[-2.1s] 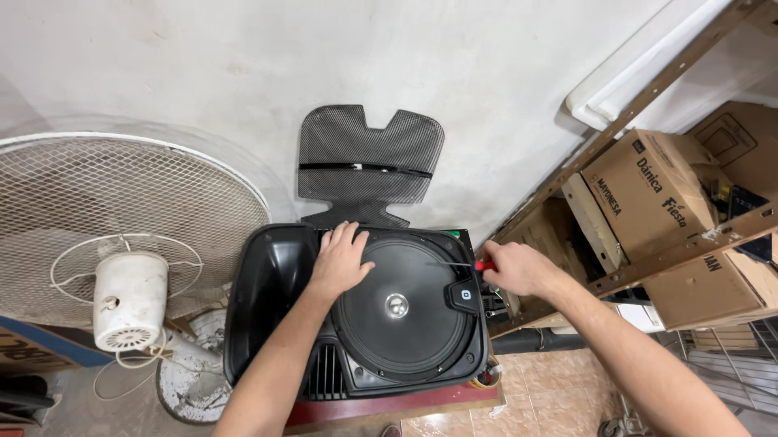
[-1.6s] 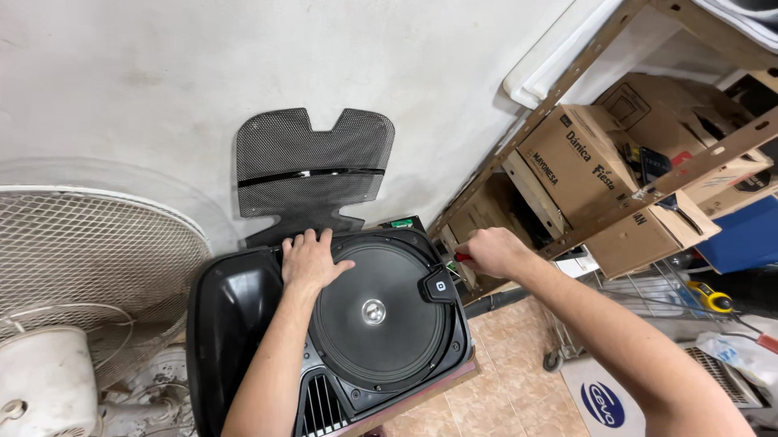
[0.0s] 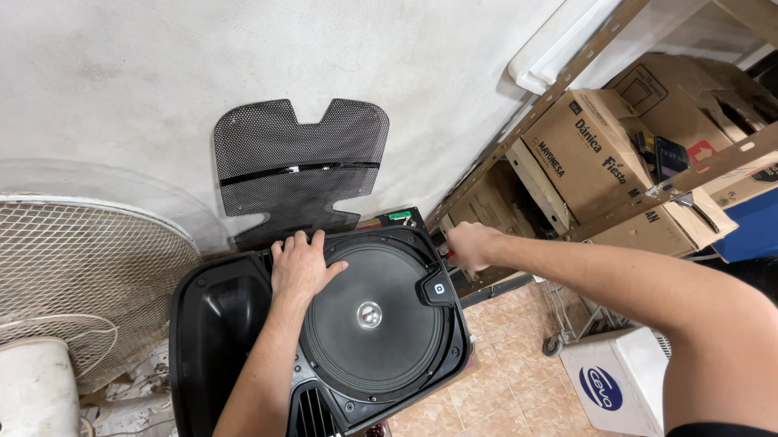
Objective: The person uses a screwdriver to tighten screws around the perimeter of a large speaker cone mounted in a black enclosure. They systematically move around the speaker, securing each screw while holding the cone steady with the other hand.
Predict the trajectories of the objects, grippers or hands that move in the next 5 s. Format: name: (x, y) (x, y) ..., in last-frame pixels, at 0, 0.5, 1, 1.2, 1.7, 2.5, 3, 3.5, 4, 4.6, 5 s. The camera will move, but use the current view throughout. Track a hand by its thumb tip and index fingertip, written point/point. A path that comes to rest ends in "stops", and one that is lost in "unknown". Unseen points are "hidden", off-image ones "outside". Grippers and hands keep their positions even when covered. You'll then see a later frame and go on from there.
right hand: (450, 267)/(458, 265) (467, 260)/(471, 256) (453, 256)/(465, 262) (445, 260)/(461, 264) (456, 264)/(466, 257) (457, 257)/(458, 254) (452, 264)/(462, 259) (448, 265)/(459, 263) (463, 254)/(461, 251) (443, 258)/(455, 257) (460, 257)/(458, 256)

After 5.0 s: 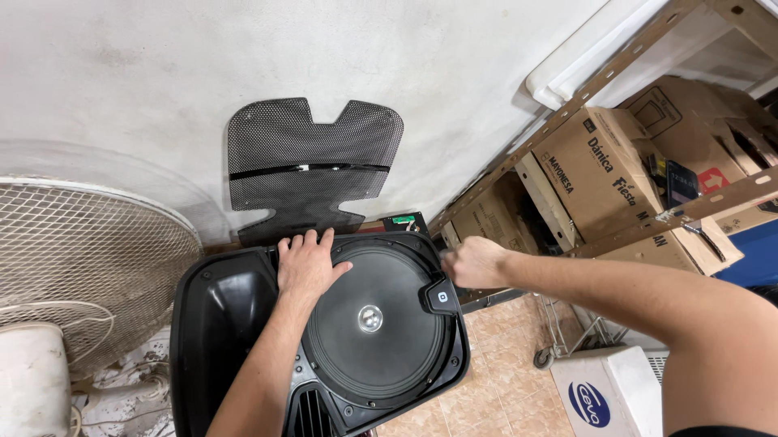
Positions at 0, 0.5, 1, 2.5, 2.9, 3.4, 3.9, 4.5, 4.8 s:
red and blue handled screwdriver: (446, 262) (448, 257) (440, 261) (460, 372) (460, 372) (450, 369) stops
left hand: (348, 265)/(328, 233) (350, 263)/(329, 231) (345, 260)/(328, 230) (336, 304)/(323, 272) stops
right hand: (463, 268)/(461, 266) (442, 264)/(453, 267) (447, 269)/(452, 277) (471, 384)/(465, 377) (471, 384)/(466, 378) (466, 378)/(462, 381) (469, 380)/(467, 372) (462, 388)/(458, 368) (465, 382)/(457, 365)

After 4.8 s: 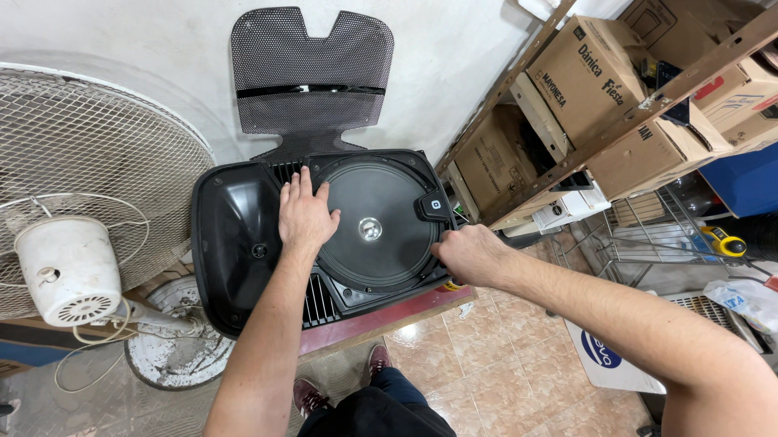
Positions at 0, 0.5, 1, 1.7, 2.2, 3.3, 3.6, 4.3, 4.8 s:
right hand: (454, 269)/(447, 255) (454, 266)/(444, 254) (447, 265)/(445, 256) (437, 259)/(448, 253) (440, 269)/(445, 257) (443, 269)/(448, 252) (437, 263)/(441, 254) (430, 271)/(456, 261) (440, 253)/(460, 250)

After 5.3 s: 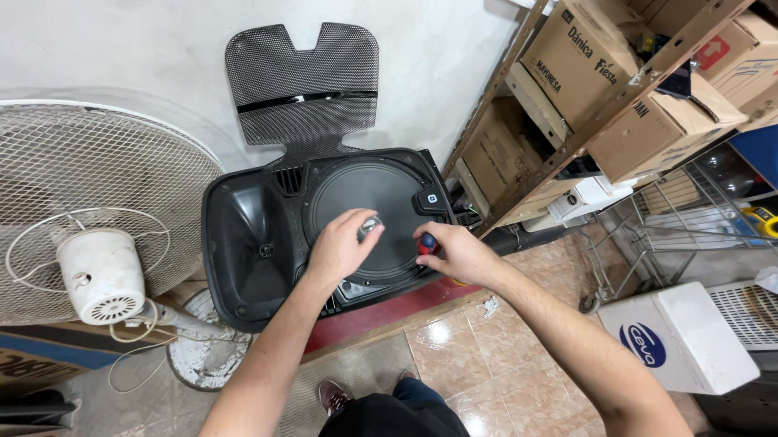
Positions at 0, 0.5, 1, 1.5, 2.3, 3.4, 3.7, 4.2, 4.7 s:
red and blue handled screwdriver: (427, 245) (417, 238) (431, 254) (425, 235) (415, 237) (423, 238) (419, 230) (417, 241) (415, 240)
left hand: (379, 229)/(377, 215) (431, 229)/(431, 224) (431, 236)/(436, 252) (430, 224)/(430, 217) (413, 216)/(419, 231) (423, 223)/(428, 233) (412, 213)/(419, 215) (414, 220)/(421, 233) (411, 219)/(417, 236)
right hand: (418, 261)/(416, 237) (421, 260)/(421, 237) (428, 234)/(447, 200) (427, 232)/(445, 198) stops

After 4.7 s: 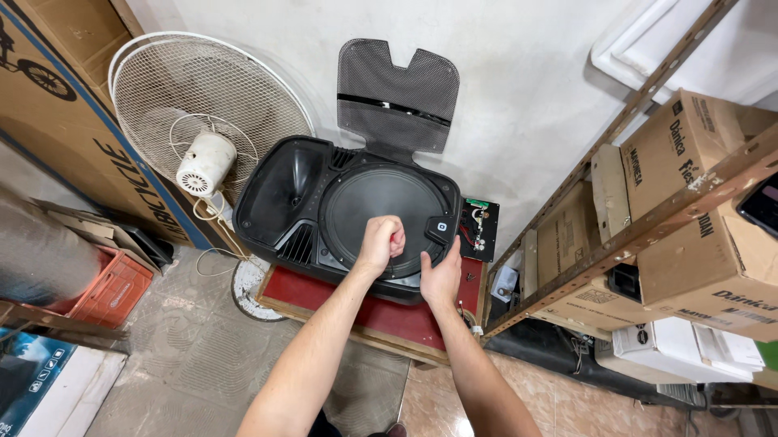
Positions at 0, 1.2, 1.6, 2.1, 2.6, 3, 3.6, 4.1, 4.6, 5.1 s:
left hand: (401, 224)/(398, 241) (402, 229)/(401, 247) (397, 224)/(407, 230) (410, 236)/(415, 231) (407, 226)/(406, 241) (404, 231)/(413, 237) (406, 226)/(407, 251) (394, 227)/(405, 228) (415, 224)/(411, 243) (390, 227)/(398, 230)

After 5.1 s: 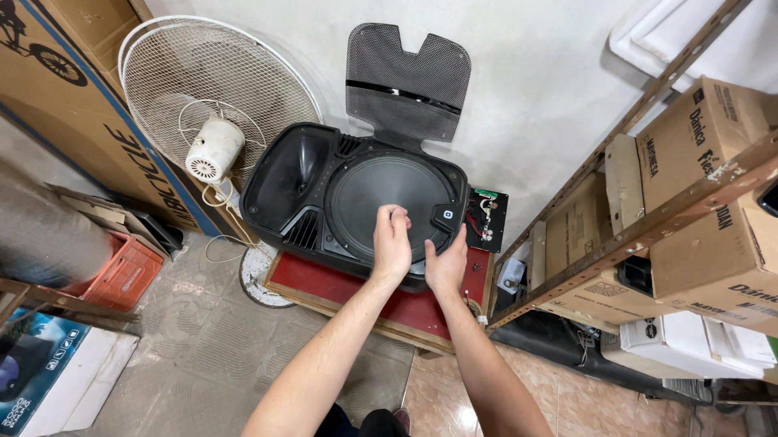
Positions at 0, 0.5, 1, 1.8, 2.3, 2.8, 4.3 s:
red and blue handled screwdriver: (397, 223) (413, 235) (408, 236) (408, 234) (408, 236) (396, 232) (396, 228)
left hand: (396, 211)/(404, 214) (418, 218)/(424, 230) (412, 219)/(416, 234) (407, 217)/(417, 230) (416, 219)/(423, 224) (401, 216)/(401, 229) (403, 222)/(410, 217)

